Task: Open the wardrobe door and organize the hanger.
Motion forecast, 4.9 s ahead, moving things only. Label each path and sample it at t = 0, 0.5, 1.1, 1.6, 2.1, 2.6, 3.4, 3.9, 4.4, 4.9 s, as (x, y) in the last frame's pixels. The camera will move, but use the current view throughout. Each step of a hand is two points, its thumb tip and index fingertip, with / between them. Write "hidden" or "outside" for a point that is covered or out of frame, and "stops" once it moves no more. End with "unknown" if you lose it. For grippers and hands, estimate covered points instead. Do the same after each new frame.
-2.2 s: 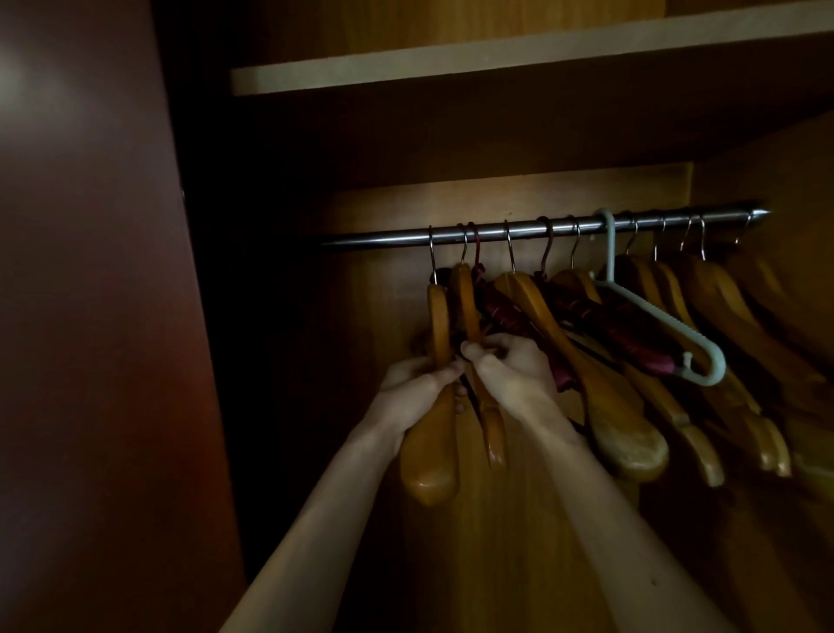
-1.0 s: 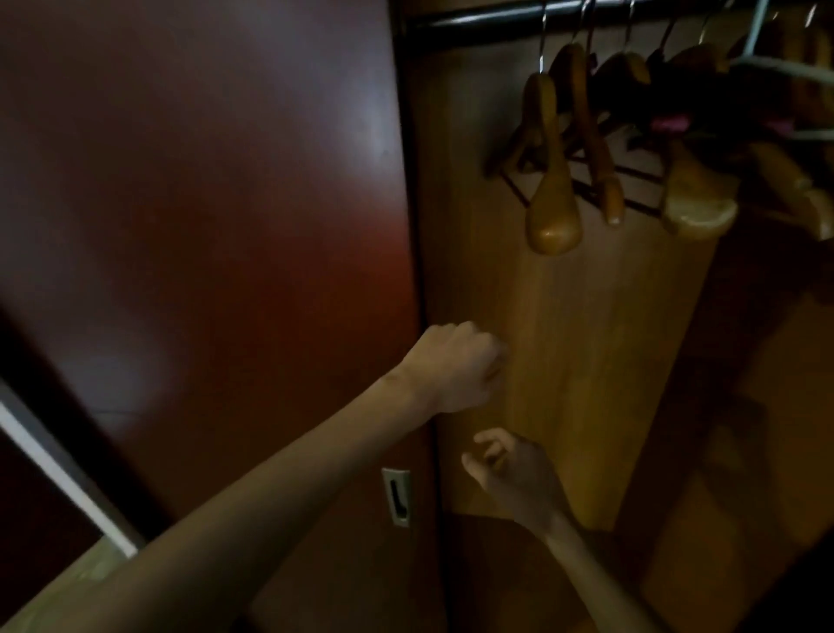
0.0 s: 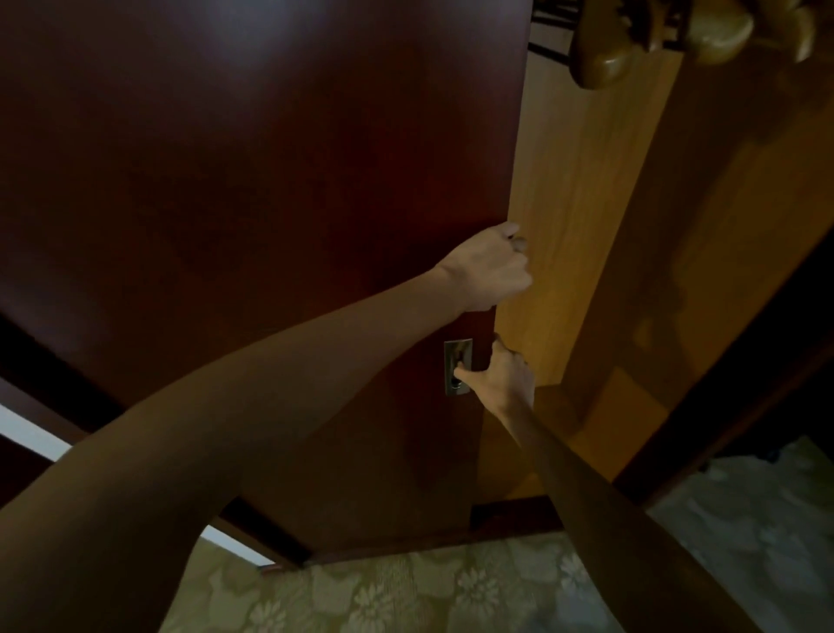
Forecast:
dark red sliding door (front panel): (300, 235) (318, 227) (349, 274) (349, 274) (349, 274) (361, 284) (392, 299) (431, 300) (489, 287) (543, 279)
dark red sliding door (rear panel): hidden hidden outside outside (18, 300) (38, 291) (127, 277) (194, 263) (281, 249) (353, 243)
left hand: (486, 289)/(486, 285) (520, 291)/(525, 288) (106, 352)/(71, 338) (87, 346)/(30, 331) (90, 347)/(54, 331) (108, 342)/(56, 341) (181, 333)/(145, 323) (245, 325)/(207, 317) (316, 318)/(276, 313) (378, 310)/(340, 304)
right hand: (455, 365)/(493, 342) (477, 366)/(510, 366) (207, 412)/(227, 410) (129, 396)/(159, 419) (134, 393)/(166, 410) (155, 394)/(194, 403) (205, 386)/(249, 399) (261, 378)/(290, 396) (327, 369)/(363, 379) (381, 362)/(415, 373)

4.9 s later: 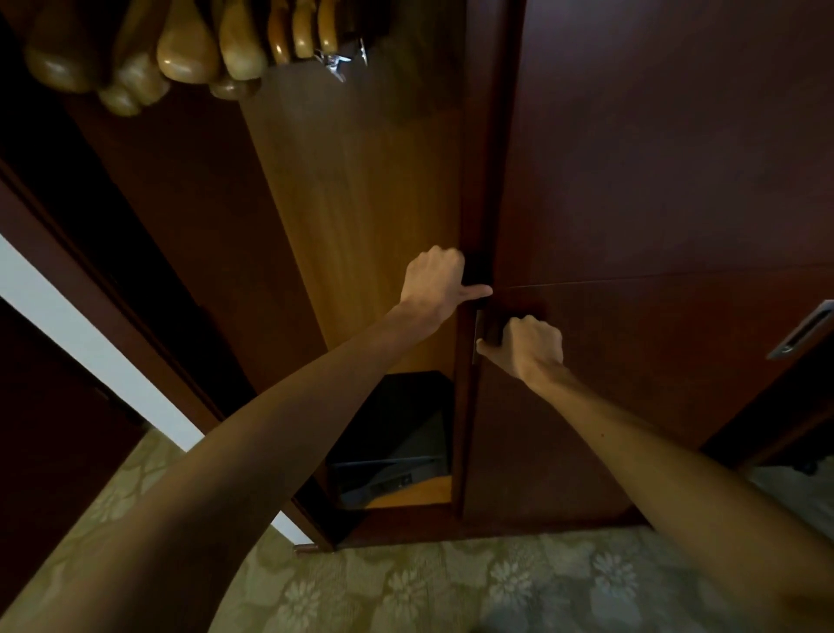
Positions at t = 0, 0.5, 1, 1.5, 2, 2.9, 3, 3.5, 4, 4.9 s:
dark red sliding door (front panel): (652, 261) (699, 266) (732, 262) (733, 253) (519, 394) stops
dark red sliding door (rear panel): (481, 215) (536, 222) (571, 219) (575, 205) (609, 66) hidden hidden hidden hidden hidden
pale broad wooden hanger: (240, 42) (240, 42) (240, 42) (240, 42) (240, 42) (267, 35) (274, 40) (295, 58) (293, 58) (296, 36)
reddish-orange wooden hanger: (279, 33) (279, 33) (279, 33) (279, 33) (279, 33) (279, 33) outside outside outside outside
left hand: (489, 284)/(451, 277) (538, 280)/(503, 274) (567, 281)/(541, 274) (565, 267)/(547, 249) (419, 137)/(419, 141) outside outside outside outside outside
right hand: (478, 337)/(509, 350) (523, 336)/(551, 348) (540, 332)/(575, 349) (532, 313)/(566, 341) (420, 202)/(431, 220) outside outside (240, 6)/outside (234, 24)/outside (241, 1)/outside

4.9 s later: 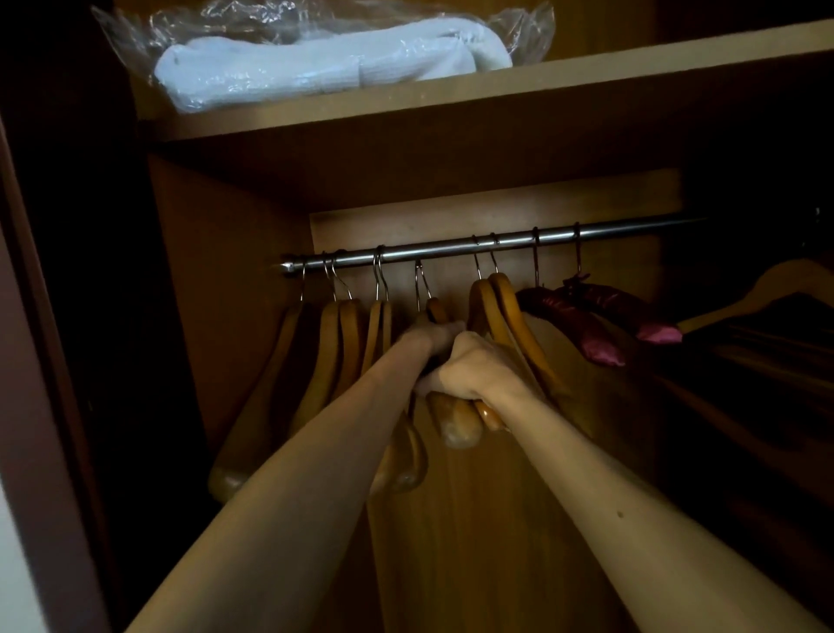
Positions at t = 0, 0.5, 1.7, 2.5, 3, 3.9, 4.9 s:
pale broad wooden hanger: (443, 392) (502, 547) (461, 578) (542, 594) outside (495, 468) (462, 358)
reddish-orange wooden hanger: (463, 365) (519, 519) (475, 609) (528, 630) outside (445, 504) (423, 382)
left hand: (473, 322)/(440, 325) (514, 452)/(502, 483) outside/(478, 623) (479, 569)/(478, 580) (472, 568)/(476, 580) (419, 376)/(421, 396) (408, 295)/(403, 315)
right hand: (414, 389)/(446, 360) (468, 553)/(487, 504) (521, 612)/(511, 532) (492, 609)/(505, 598) (464, 622)/(475, 611) (445, 412)/(452, 410) (420, 304)/(432, 319)

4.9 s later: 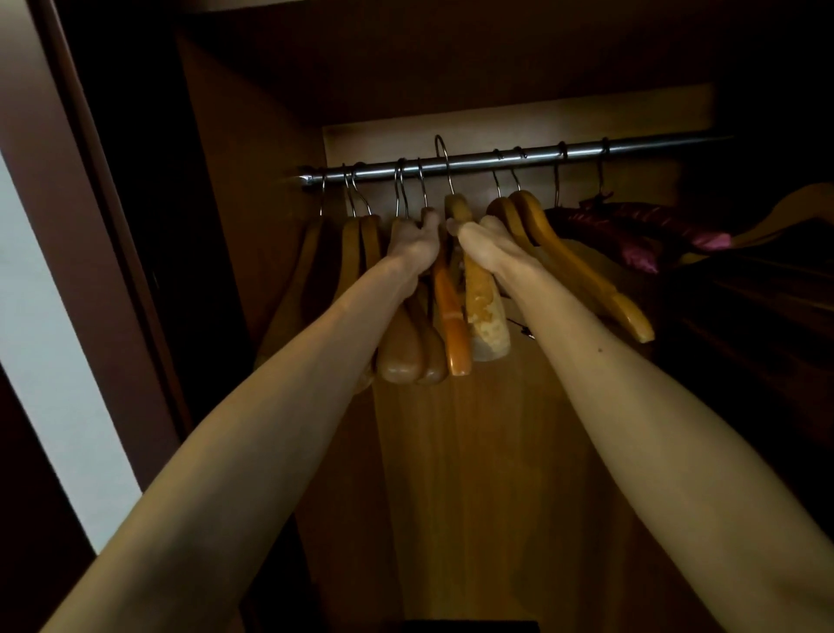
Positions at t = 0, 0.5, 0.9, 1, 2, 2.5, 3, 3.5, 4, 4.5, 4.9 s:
pale broad wooden hanger: (477, 281) (476, 280) (468, 297) (464, 301) (455, 273) stops
reddish-orange wooden hanger: (446, 294) (452, 269) (442, 288) (439, 293) (448, 301) stops
pair of wooden clip hangers: (547, 248) (547, 248) (547, 248) (547, 248) (518, 259) (535, 354) (522, 477) (513, 492) (525, 498) (555, 556) (577, 574)
left hand: (434, 207)/(427, 230) (437, 183)/(445, 213) (436, 203)/(429, 228) (437, 199)/(431, 225) (548, 214)/(523, 217) (547, 319)/(538, 329) (541, 451)/(529, 468) (508, 535)/(502, 505) (489, 516)/(478, 482) (559, 522)/(546, 529) (569, 524)/(555, 527)
right hand: (447, 216)/(454, 235) (458, 233)/(461, 239) (455, 244)/(455, 253) (454, 252)/(454, 260) (520, 279)/(538, 269) (541, 370)/(544, 354) (516, 528)/(532, 492) (543, 522)/(560, 448) (539, 540)/(569, 548) (522, 540)/(521, 529) (549, 546)/(551, 570)

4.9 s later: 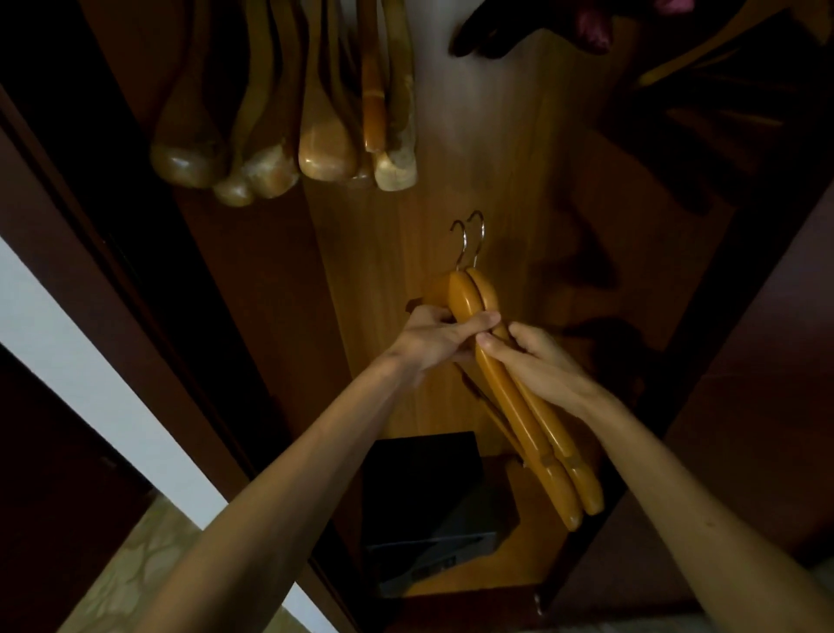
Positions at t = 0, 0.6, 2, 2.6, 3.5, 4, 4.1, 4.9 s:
pair of wooden clip hangers: (502, 365) (557, 176) (477, 38) (460, 59) (470, 85) stops
pair of burgundy padded hangers: (554, 23) (554, 23) (554, 23) (554, 23) (571, 2) outside outside (543, 214)
left hand: (497, 318)/(486, 326) (539, 60)/(514, 90) outside outside outside/(565, 13) outside outside (557, 195)/(543, 211)
right hand: (478, 335)/(479, 354) (543, 91)/(526, 141) outside/(458, 12) outside (555, 50)/(576, 19) outside outside (534, 242)/(553, 214)

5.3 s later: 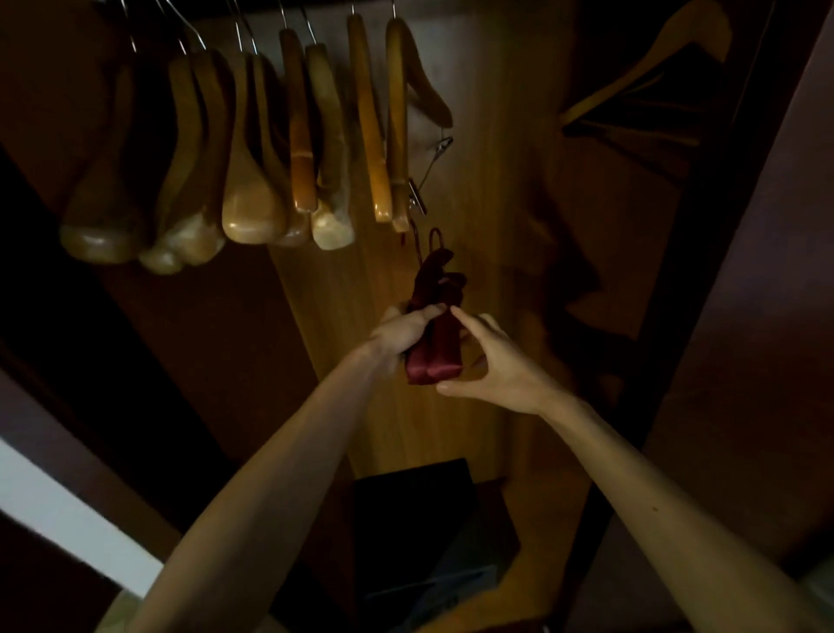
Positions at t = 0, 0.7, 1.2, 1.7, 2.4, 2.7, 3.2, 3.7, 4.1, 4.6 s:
pair of burgundy padded hangers: (435, 326) (431, 372) (480, 349) (480, 369) (572, 185) (538, 90) (487, 43) (484, 65) (478, 58) (508, 49)
left hand: (447, 304)/(428, 310) (388, 376)/(401, 356) (419, 338)/(397, 328) (475, 332)/(479, 352) (543, 115)/(540, 136) (495, 37)/(480, 61) outside/(458, 24) (450, 29)/(458, 45) (461, 19)/(448, 46) (634, 241)/(606, 252)
right hand: (438, 390)/(453, 307) (477, 393)/(468, 323) (478, 383)/(495, 348) (455, 363)/(470, 339) (554, 128)/(548, 152) (519, 22)/(529, 49) outside/(474, 11) (469, 28)/(475, 51) outside/(510, 47) (584, 354)/(576, 356)

